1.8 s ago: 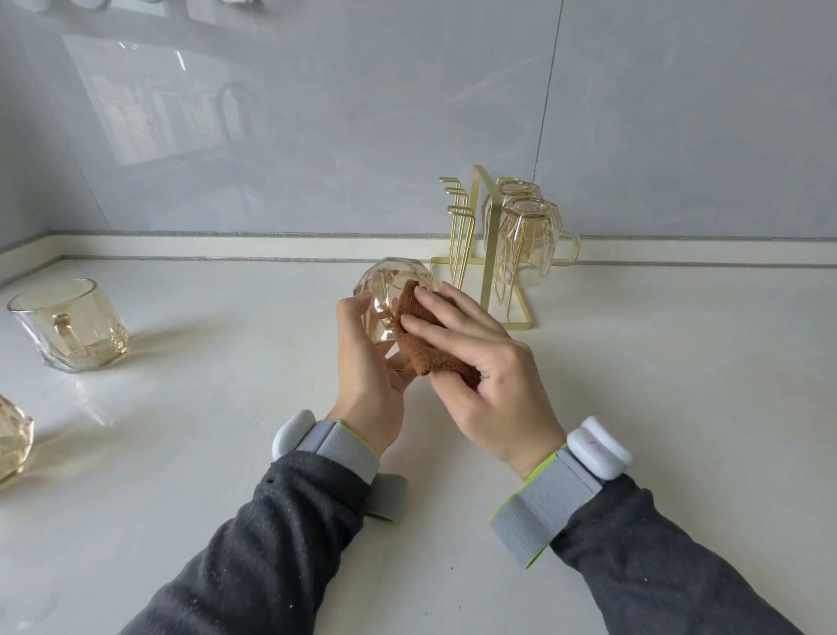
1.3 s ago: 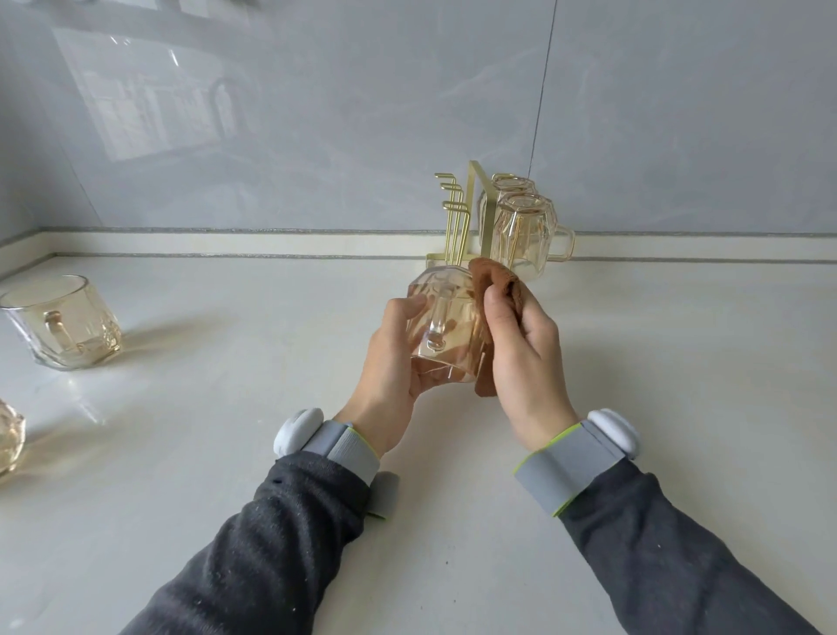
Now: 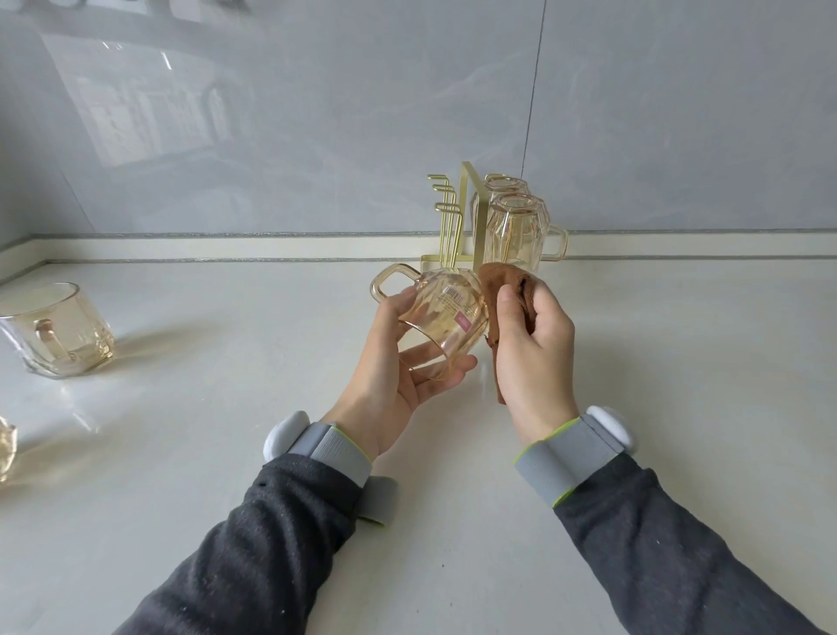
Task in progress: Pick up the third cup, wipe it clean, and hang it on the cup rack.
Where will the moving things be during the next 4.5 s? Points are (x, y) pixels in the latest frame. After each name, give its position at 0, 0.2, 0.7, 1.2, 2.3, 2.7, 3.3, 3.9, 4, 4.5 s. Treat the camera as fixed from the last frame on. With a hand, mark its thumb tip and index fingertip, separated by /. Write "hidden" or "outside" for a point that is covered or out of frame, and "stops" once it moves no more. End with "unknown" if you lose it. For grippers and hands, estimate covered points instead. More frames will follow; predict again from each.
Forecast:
amber glass cup with handle: (443, 316) (438, 315) (393, 295) (443, 314) (438, 308) (441, 310) (444, 311) (442, 312) (427, 310) (400, 294)
brown cloth: (498, 304) (481, 288) (413, 321) (490, 301) (485, 303) (491, 298) (493, 296) (487, 286) (455, 288) (420, 307)
left hand: (421, 293)/(447, 310) (422, 291)/(445, 303) (379, 284)/(412, 290) (420, 299)/(444, 308) (414, 291)/(439, 304) (409, 285)/(441, 312) (431, 286)/(449, 306) (425, 296)/(439, 319) (417, 296)/(434, 312) (390, 284)/(420, 301)
right hand: (510, 286)/(493, 277) (476, 297)/(464, 270) (430, 347)/(409, 299) (493, 285)/(474, 301) (487, 286)/(469, 279) (494, 284)/(478, 272) (491, 288)/(497, 275) (488, 293)/(472, 273) (463, 308)/(455, 272) (436, 334)/(422, 294)

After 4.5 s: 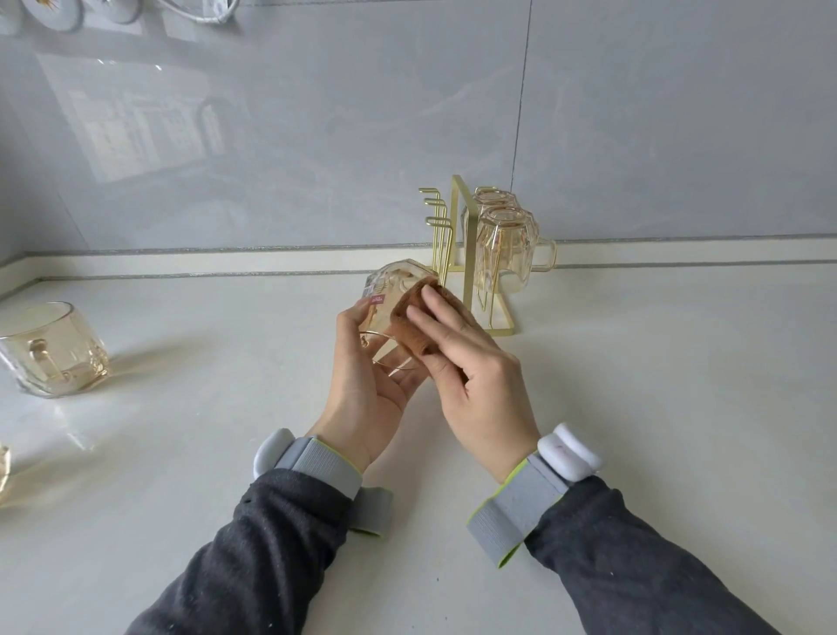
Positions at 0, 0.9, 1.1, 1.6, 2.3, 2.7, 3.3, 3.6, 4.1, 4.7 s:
amber glass cup with handle: (392, 308) (402, 304) (391, 304) (429, 320) (437, 318) (429, 322) (438, 321) (409, 301) (429, 315) (415, 313)
brown cloth: (412, 321) (409, 318) (407, 327) (477, 310) (484, 311) (481, 309) (480, 293) (401, 330) (476, 295) (437, 303)
left hand: (382, 299)/(413, 314) (394, 306)/(421, 316) (379, 299)/(405, 316) (406, 304)/(430, 317) (410, 296)/(396, 285) (451, 311)/(420, 306) (418, 301)/(444, 323) (387, 298)/(428, 309) (412, 300)/(433, 316) (410, 301)/(435, 311)
right hand: (429, 347)/(414, 308) (427, 339)/(410, 301) (425, 347)/(401, 313) (481, 304)/(461, 306) (488, 299)/(475, 284) (484, 302)/(470, 316) (481, 304)/(470, 284) (418, 349)/(396, 314) (476, 311)/(473, 282) (445, 325)/(437, 284)

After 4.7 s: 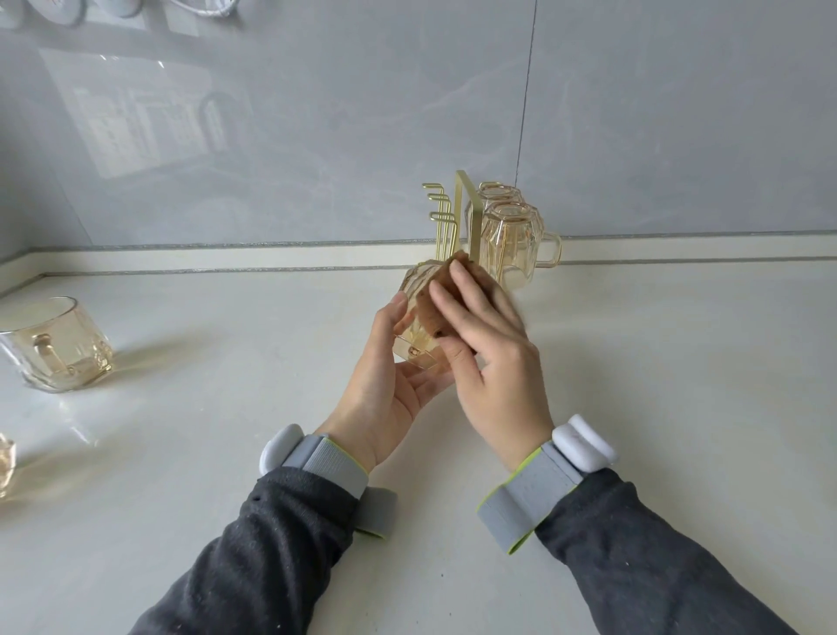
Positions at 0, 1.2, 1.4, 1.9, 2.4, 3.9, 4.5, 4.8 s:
amber glass cup with handle: (418, 309) (446, 307) (448, 308) (449, 319) (442, 319) (446, 317) (401, 292) (434, 310)
brown cloth: (441, 299) (498, 302) (498, 305) (496, 312) (490, 296) (494, 283) (416, 308) (479, 286)
left hand: (414, 296)/(439, 307) (410, 283)/(457, 307) (402, 281)/(454, 307) (397, 288)/(428, 306) (427, 297)/(433, 319) (429, 307)/(448, 320) (388, 287)/(423, 299) (420, 302)/(441, 313)
right hand: (449, 321)/(441, 280) (503, 286)/(483, 280) (503, 284)/(483, 284) (501, 290)/(478, 292) (493, 290)/(495, 278) (500, 286)/(483, 267) (430, 331)/(416, 298) (481, 297)/(471, 268)

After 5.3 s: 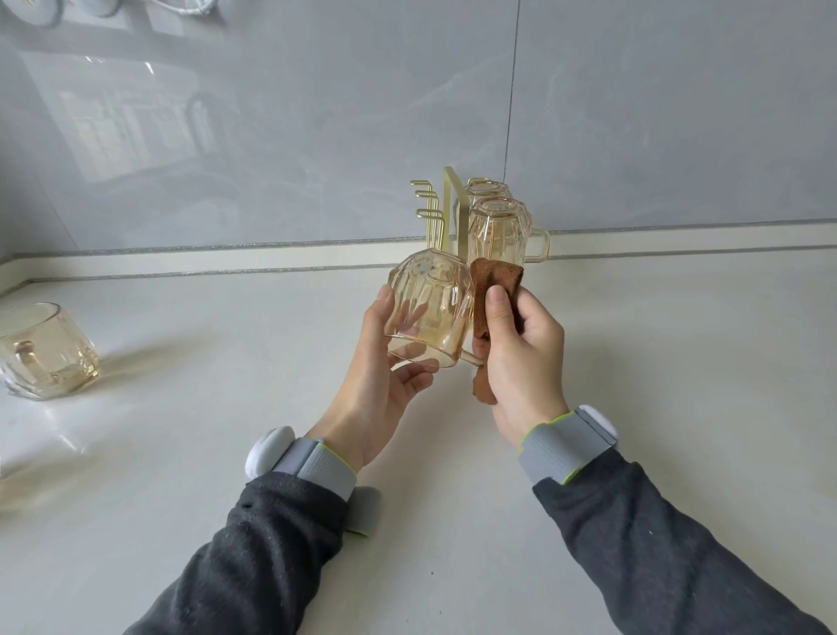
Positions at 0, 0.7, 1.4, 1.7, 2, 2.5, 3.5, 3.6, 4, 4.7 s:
amber glass cup with handle: (429, 305) (425, 312) (373, 282) (407, 303) (427, 311) (375, 283) (445, 327) (451, 329) (448, 339) (423, 344)
brown cloth: (490, 299) (466, 287) (396, 309) (437, 293) (472, 289) (400, 314) (494, 301) (497, 298) (486, 308) (432, 331)
left hand: (391, 290)/(436, 309) (409, 300)/(428, 318) (359, 283)/(396, 298) (404, 297)/(421, 314) (425, 311)/(431, 323) (367, 290)/(399, 300) (479, 379)/(431, 318) (479, 384)/(434, 319) (475, 388)/(430, 318) (465, 375)/(416, 325)
right hand: (494, 289)/(475, 297) (470, 287)/(456, 293) (400, 328)/(397, 294) (443, 306)/(437, 279) (476, 289)/(458, 298) (408, 333)/(401, 295) (510, 273)/(494, 280) (514, 270)/(500, 276) (519, 249)/(492, 289) (415, 322)/(405, 304)

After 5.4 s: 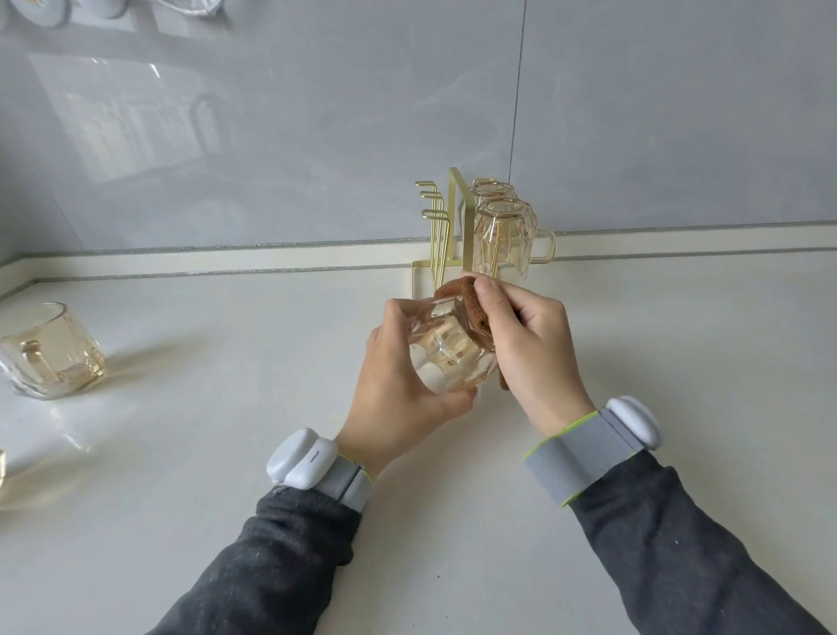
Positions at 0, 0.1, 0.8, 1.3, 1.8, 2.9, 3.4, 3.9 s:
amber glass cup with handle: (449, 344) (447, 345) (404, 320) (409, 310) (412, 290) (420, 140) (423, 187) (422, 240)
brown cloth: (471, 305) (461, 304) (427, 300) (489, 321) (480, 326) hidden hidden hidden
left hand: (475, 386)/(435, 314) (476, 387)/(435, 315) (455, 360)/(393, 319) (446, 351)/(385, 310) (434, 334)/(380, 276) (355, 150)/(361, 101) (370, 175)/(381, 176) (374, 242)/(383, 243)
right hand: (484, 276)/(458, 278) (478, 282)/(451, 279) (431, 314)/(432, 283) (503, 323)/(483, 300) (424, 223)/(495, 279) (403, 155)/(444, 130) (427, 204)/(421, 146) (443, 216)/(445, 196)

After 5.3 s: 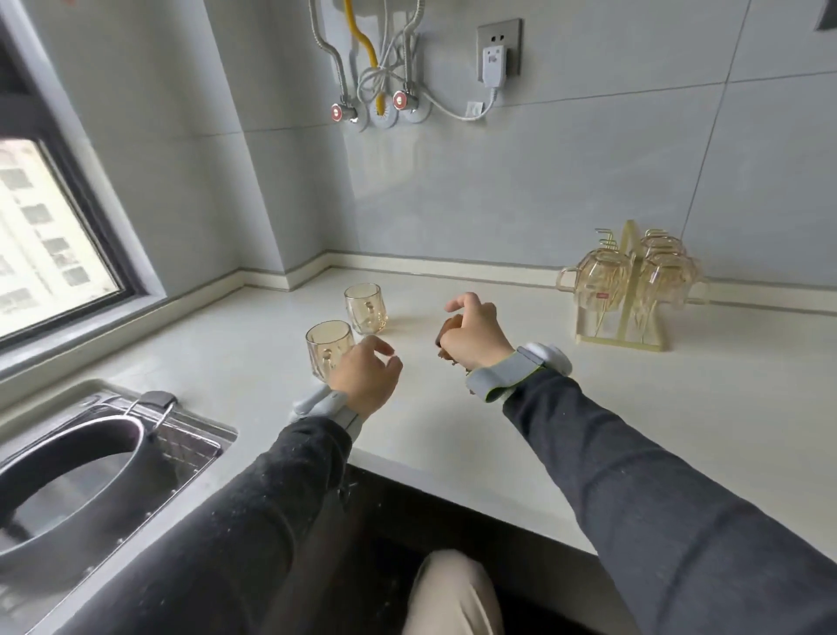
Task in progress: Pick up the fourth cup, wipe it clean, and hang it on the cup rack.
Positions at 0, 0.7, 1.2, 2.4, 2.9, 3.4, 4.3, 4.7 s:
brown cloth: (449, 336) (451, 351) (532, 355) (611, 361) (609, 360) (591, 353) (594, 336) (598, 340)
amber glass cup with handle: (331, 348) (331, 348) (397, 325) (595, 340) (590, 347) (579, 341) (590, 338) (597, 337)
left hand: (395, 354)/(392, 353) (333, 348)/(343, 370) (386, 332)/(396, 349) (596, 364)/(583, 360) (602, 329)/(597, 341) (583, 322)/(584, 333) (588, 323)/(583, 326) (592, 322)/(587, 327)
right hand: (457, 334)/(447, 312) (455, 324)/(461, 323) (533, 326)/(529, 330) (599, 351)/(596, 343) (596, 366)/(591, 340) (590, 358)/(580, 335) (598, 343)/(589, 320) (605, 355)/(578, 328)

